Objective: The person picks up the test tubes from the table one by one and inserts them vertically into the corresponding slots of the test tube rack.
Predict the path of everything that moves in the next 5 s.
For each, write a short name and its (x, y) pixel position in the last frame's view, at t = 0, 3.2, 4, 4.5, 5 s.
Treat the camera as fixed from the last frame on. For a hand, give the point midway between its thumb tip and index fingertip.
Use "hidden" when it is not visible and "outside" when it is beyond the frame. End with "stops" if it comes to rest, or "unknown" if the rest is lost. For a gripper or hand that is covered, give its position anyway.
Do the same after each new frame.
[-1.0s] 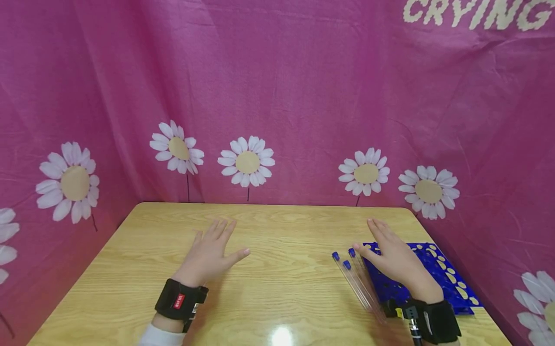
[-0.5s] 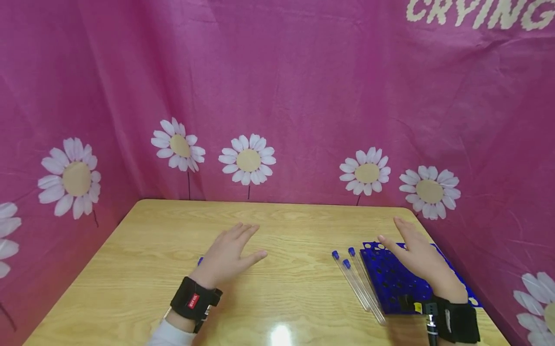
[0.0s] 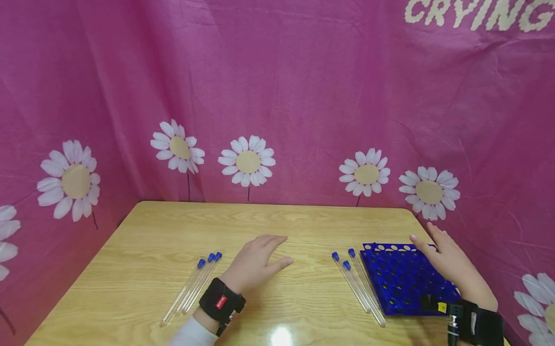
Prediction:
blue test tube rack: (415, 279) (406, 270) (378, 257) (347, 249) (321, 247)
left hand: (293, 244) (375, 275) (341, 264) (312, 256) (284, 254)

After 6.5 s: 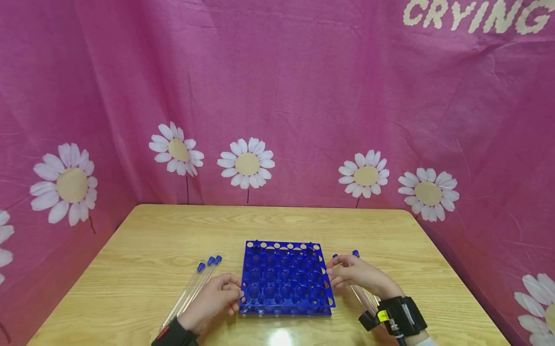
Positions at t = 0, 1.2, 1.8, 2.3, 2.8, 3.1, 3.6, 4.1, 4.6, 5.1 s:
clear test tube with blue cap: (181, 297) (181, 297) (181, 297) (181, 297) (185, 292) (184, 291) (185, 274) (203, 254) (230, 243) (244, 247)
left hand: (249, 286) (246, 287) (208, 260) (198, 270) (197, 276) (198, 274) (199, 253) (211, 234) (232, 231) (245, 236)

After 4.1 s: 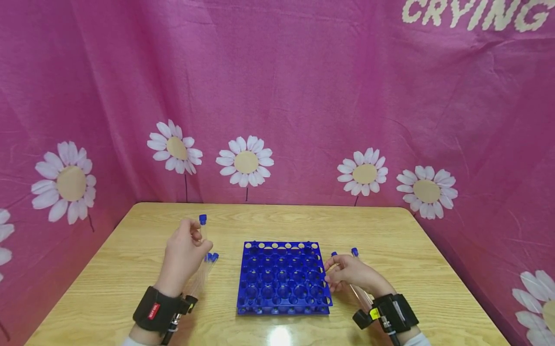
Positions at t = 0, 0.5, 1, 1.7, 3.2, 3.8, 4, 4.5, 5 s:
clear test tube with blue cap: (202, 252) (229, 242) (243, 246) (246, 251) stops
left hand: (210, 232) (231, 229) (244, 234) (249, 242) (250, 244) (234, 236) (225, 238) (213, 253) (208, 259)

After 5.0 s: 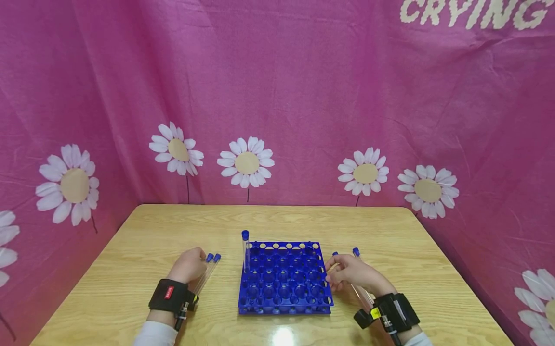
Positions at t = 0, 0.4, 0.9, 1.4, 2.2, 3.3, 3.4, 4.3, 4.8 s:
clear test tube with blue cap: (198, 281) (197, 281) (198, 268) (207, 249) (241, 243) (263, 256) stops
left hand: (210, 259) (211, 260) (213, 247) (215, 225) (242, 228) (265, 244) stops

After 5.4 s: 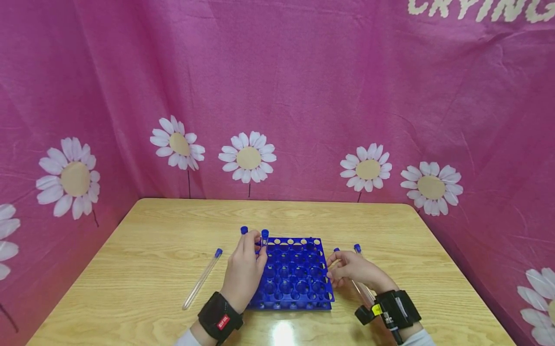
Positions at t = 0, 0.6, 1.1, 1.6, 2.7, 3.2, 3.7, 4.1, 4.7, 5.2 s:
clear test tube with blue cap: (201, 281) (201, 281) (201, 281) (201, 281) (204, 278) (208, 266) (233, 254) (260, 252) (282, 249) (283, 249)
left hand: (267, 239) (244, 222) (217, 225) (218, 248) (217, 259) (221, 245) (239, 235) (264, 237) (289, 236) (291, 235)

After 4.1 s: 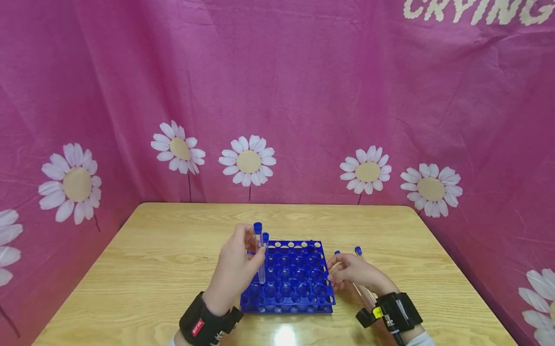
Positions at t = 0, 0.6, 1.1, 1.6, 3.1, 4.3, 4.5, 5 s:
clear test tube with blue cap: (260, 254) (283, 251) stops
left hand: (264, 239) (289, 238) (291, 237) (289, 239) (283, 236) (245, 237) (250, 242) (253, 245)

